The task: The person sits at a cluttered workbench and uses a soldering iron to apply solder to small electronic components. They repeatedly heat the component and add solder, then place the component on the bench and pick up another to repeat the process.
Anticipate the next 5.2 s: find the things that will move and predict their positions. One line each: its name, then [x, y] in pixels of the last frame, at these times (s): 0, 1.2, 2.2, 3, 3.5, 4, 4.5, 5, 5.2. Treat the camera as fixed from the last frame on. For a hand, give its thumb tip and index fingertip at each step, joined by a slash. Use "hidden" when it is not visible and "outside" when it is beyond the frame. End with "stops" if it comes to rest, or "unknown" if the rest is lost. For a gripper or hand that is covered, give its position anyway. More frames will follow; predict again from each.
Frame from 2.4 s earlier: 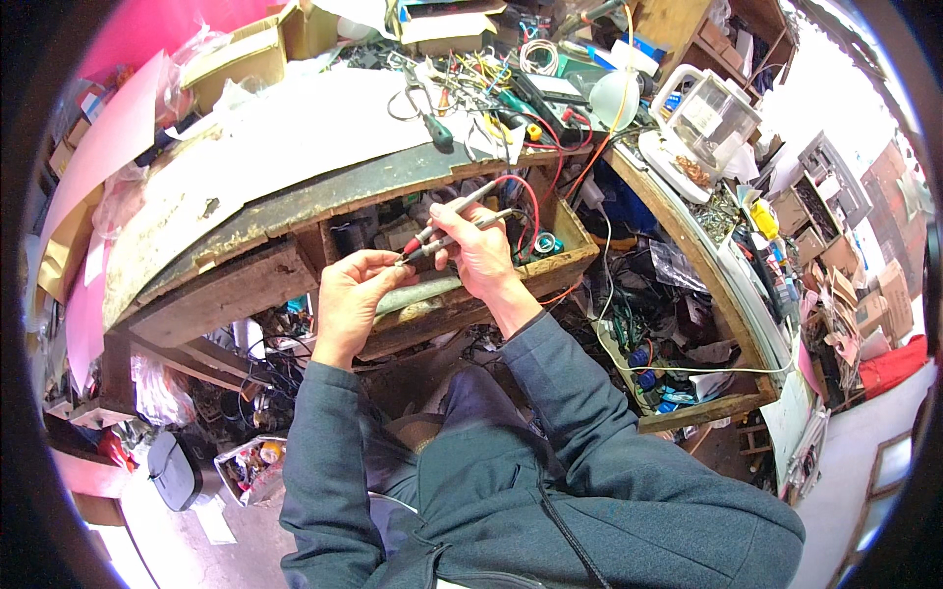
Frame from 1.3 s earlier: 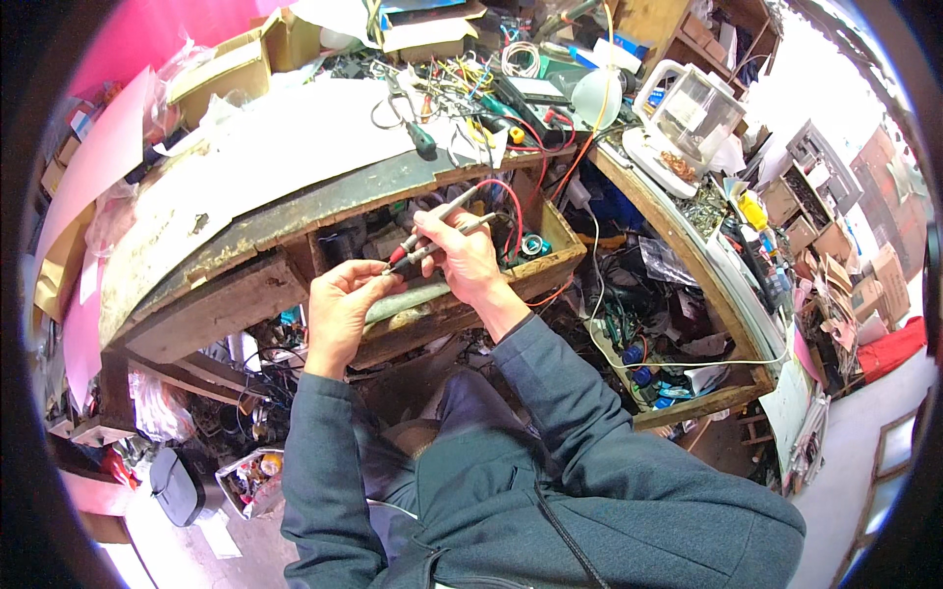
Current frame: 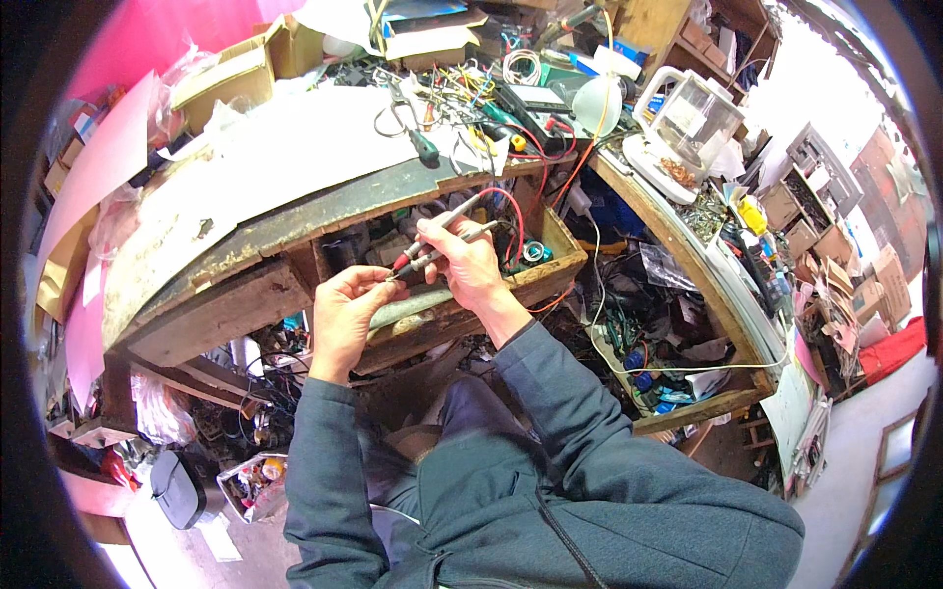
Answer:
small yellowish electronic component: hidden hidden hidden hidden hidden hidden hidden [424, 216] [385, 255]
left hand: [393, 284]/[391, 274] [398, 291]/[397, 280] [405, 284]/[399, 285] [406, 283]/[400, 286] [406, 282]/[400, 286] [405, 282]/[399, 285] [407, 282]/[401, 284] [377, 258]/[389, 260] [379, 259]/[391, 263]
right hand: [429, 222]/[427, 233] [398, 281]/[403, 278] [638, 134]/[636, 131] [648, 135]/[652, 138] [653, 135]/[652, 135] [650, 139]/[651, 141] [646, 126]/[651, 127] [437, 223]/[438, 212] [391, 267]/[394, 251]

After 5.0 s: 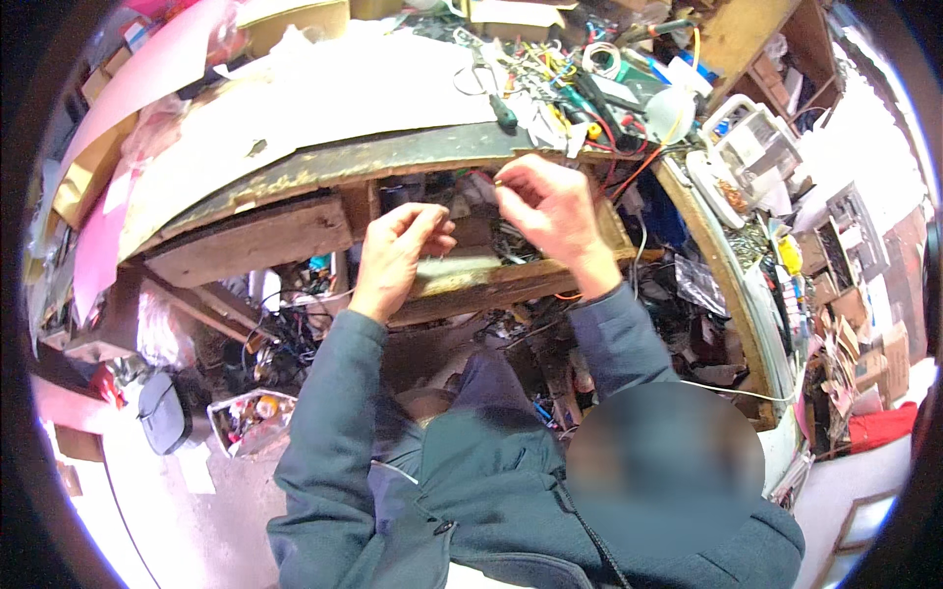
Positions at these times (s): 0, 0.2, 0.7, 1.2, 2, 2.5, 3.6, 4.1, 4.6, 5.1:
small yellowish electronic component: [494, 180] [444, 210] [441, 219] stops
right hand: [505, 189]/[508, 179] [449, 223]/[455, 208] [446, 229]/[446, 216] stops

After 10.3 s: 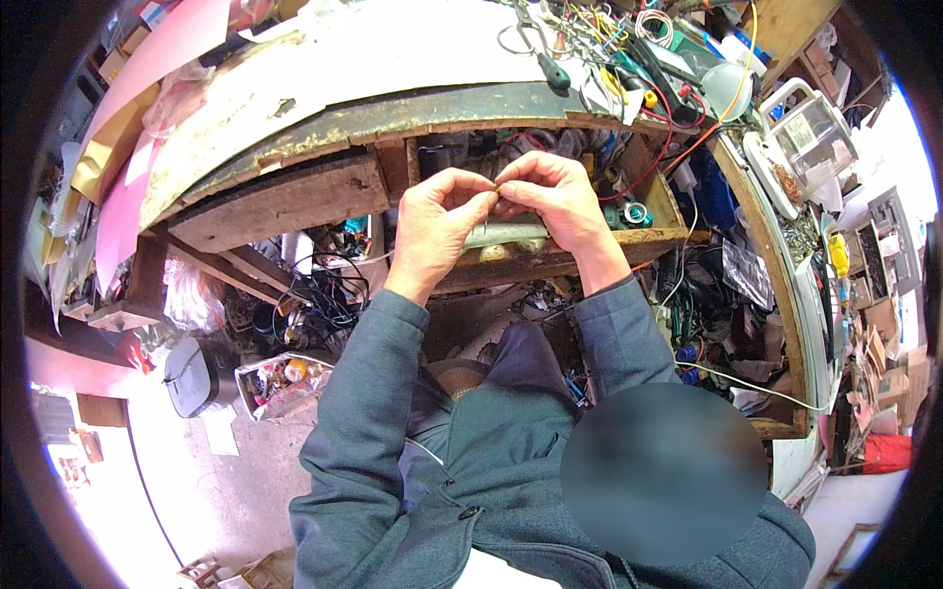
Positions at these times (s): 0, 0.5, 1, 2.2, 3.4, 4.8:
small yellowish electronic component: [497, 188] [497, 187] [498, 188] [496, 187] [498, 184] [478, 171]
left hand: [492, 197]/[491, 188] [493, 198]/[491, 182] [494, 199]/[495, 183] [489, 197]/[486, 185] [487, 189]/[493, 187] [473, 177]/[472, 166]
right hand: [507, 188]/[502, 179] [509, 187]/[505, 173] [509, 188]/[506, 172] [509, 186]/[505, 172] [506, 182]/[505, 175] [466, 189]/[488, 189]

